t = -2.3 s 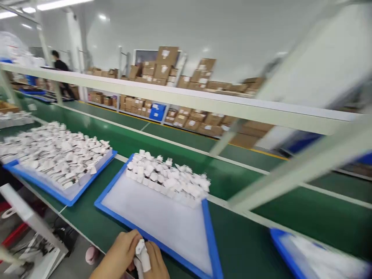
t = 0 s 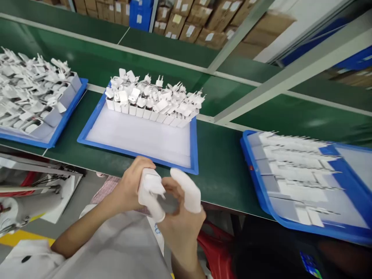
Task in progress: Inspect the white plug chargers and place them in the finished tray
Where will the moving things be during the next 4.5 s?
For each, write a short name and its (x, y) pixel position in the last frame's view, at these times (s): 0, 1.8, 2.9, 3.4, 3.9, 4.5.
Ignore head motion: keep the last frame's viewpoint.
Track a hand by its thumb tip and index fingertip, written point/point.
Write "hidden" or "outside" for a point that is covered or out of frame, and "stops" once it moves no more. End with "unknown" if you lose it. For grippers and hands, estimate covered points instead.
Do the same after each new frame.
white plug charger: (149, 187) outside outside hidden hidden hidden
left hand: (155, 190)/(156, 172) outside outside (65, 138)/(87, 125) (73, 195)/(86, 193) (122, 178)/(128, 182)

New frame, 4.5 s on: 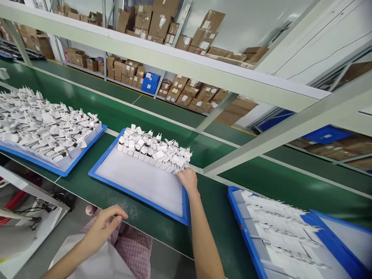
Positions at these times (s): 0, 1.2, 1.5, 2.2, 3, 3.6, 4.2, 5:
white plug charger: (181, 168) (141, 218) (139, 217) (133, 216) (131, 207) (136, 211) (133, 209) (132, 210)
left hand: (123, 214)/(127, 220) (151, 231)/(153, 204) (142, 226)/(150, 204) (127, 228)/(139, 190) unknown
right hand: (180, 171)/(183, 171) (149, 225)/(152, 208) (146, 226)/(149, 211) (140, 226)/(141, 210) (136, 213)/(139, 201) (141, 215)/(141, 202) (140, 216)/(138, 208) (142, 219)/(135, 209)

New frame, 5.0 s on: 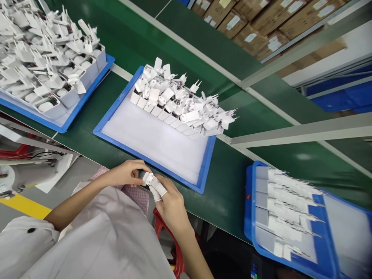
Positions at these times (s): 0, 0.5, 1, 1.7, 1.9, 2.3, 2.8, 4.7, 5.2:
white plug charger: (146, 178) (151, 181) (151, 182) (149, 184) (151, 182) (154, 186) (155, 188) (247, 255) (324, 256)
left hand: (146, 184)/(151, 175) (151, 176)/(151, 175) (151, 179)/(150, 178) (153, 178)/(153, 179) (154, 180)/(153, 179) (155, 185)/(153, 180) (158, 182)/(156, 183) (207, 238)/(207, 198) unknown
right hand: (157, 188)/(150, 177) (157, 187)/(156, 182) (158, 190)/(155, 184) (154, 191)/(149, 179) (154, 190)/(149, 180) (162, 183)/(158, 177) (159, 188)/(158, 180) (252, 251)/(224, 220) (348, 270)/(346, 267)

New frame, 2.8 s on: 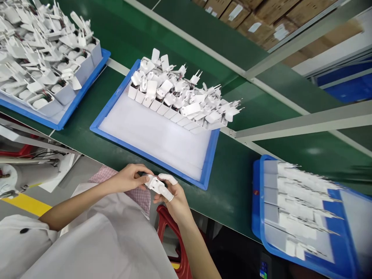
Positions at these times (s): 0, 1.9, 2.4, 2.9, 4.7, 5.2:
white plug charger: (155, 184) (255, 253) (341, 254) (309, 246) outside outside
left hand: (157, 178)/(155, 179) (209, 235)/(209, 192) unknown
right hand: (159, 184)/(158, 176) (260, 248)/(228, 216) (369, 268)/(367, 266) (359, 266)/(324, 245) (177, 199)/(188, 191) (171, 190)/(182, 184)

